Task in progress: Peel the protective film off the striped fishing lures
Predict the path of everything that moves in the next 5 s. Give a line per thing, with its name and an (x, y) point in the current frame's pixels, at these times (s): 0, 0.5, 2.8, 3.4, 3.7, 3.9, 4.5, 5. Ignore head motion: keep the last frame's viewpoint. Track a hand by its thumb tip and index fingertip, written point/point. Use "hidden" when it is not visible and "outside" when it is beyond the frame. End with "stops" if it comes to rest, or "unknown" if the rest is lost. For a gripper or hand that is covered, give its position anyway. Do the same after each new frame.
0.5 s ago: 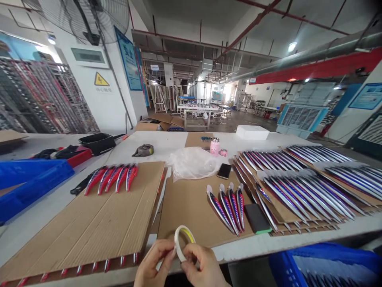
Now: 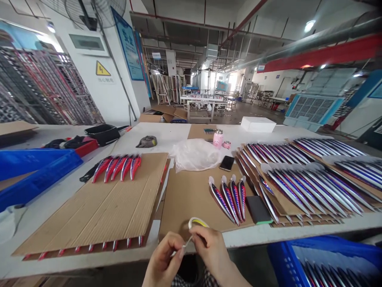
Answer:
roll of masking tape: (199, 227) (201, 227) (168, 209) stops
striped fishing lure: (135, 166) (135, 166) (189, 259) (190, 253) stops
left hand: (182, 245)/(180, 253) (186, 238)/(189, 242) unknown
right hand: (195, 237)/(188, 236) (196, 235)/(192, 241) (190, 222)/(187, 220) (194, 234)/(189, 235) stops

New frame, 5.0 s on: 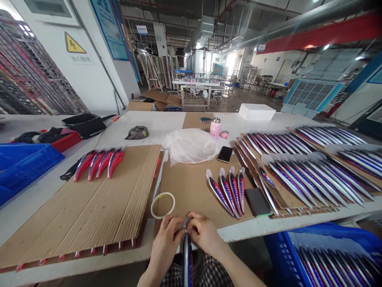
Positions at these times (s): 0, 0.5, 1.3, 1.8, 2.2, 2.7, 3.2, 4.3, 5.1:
roll of masking tape: (163, 206) (163, 206) (163, 206) (163, 206) (163, 206) (163, 206) (169, 218) (187, 245) hidden
striped fishing lure: (187, 258) (187, 257) (186, 257) (187, 253) (196, 214) (213, 196) stops
left hand: (180, 229)/(184, 228) (184, 231)/(187, 236) (183, 232)/(185, 238) (186, 262)/(180, 235) (195, 211)/(191, 196) (199, 231)/(204, 215) (155, 248)/(154, 230) (174, 240)/(175, 249) (180, 233)/(182, 241)
right hand: (192, 231)/(188, 235) (191, 231)/(186, 228) (191, 227)/(186, 235) (189, 230)/(184, 235) (217, 223)/(211, 217) (197, 219)/(188, 215) (172, 225)/(169, 229) (190, 236)/(182, 237) (191, 231)/(188, 237)

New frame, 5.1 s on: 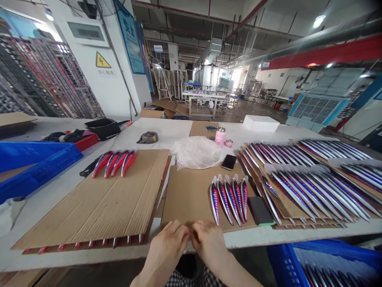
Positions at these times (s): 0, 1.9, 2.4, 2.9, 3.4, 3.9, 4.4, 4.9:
striped fishing lure: (128, 163) hidden hidden (185, 266) stops

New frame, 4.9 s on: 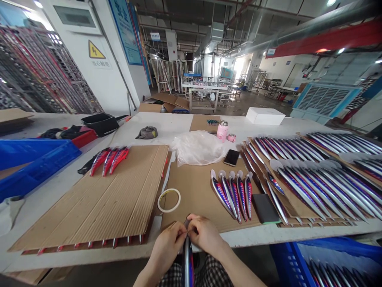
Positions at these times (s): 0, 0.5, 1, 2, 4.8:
striped fishing lure: (189, 261) (189, 261) (190, 259) (188, 258) (211, 187)
right hand: (193, 233)/(188, 237) (193, 233)/(189, 238) (193, 232)/(187, 230) (192, 229)/(189, 234) (195, 211)/(198, 205)

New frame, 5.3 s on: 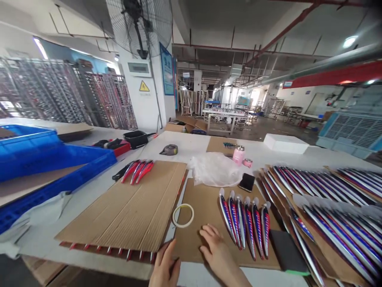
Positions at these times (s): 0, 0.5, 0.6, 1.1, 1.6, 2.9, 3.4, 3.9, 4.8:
roll of masking tape: (183, 215) (184, 235) (186, 267) (209, 251) (211, 248) hidden (181, 229) stops
striped fishing lure: (144, 171) (144, 171) (144, 171) (144, 171) (144, 171) (149, 168) (181, 241) outside outside
right hand: (204, 248)/(198, 235) (183, 240)/(185, 245) (188, 256)/(189, 261) (202, 261)/(197, 258) (207, 254)/(202, 261) unknown

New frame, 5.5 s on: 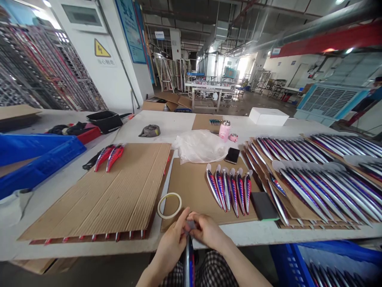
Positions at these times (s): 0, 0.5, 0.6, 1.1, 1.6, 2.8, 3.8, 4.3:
left hand: (182, 237)/(187, 210) (184, 230)/(185, 233) (184, 230)/(186, 235) (185, 233)/(187, 236) (183, 231)/(185, 235) (187, 229)/(190, 233) (186, 227)/(188, 233) unknown
right hand: (194, 235)/(186, 230) (193, 232)/(194, 237) (193, 231)/(193, 237) (193, 231)/(191, 237) (191, 230)/(189, 233) (195, 230)/(189, 234) (194, 227)/(188, 232) (194, 226)/(188, 228)

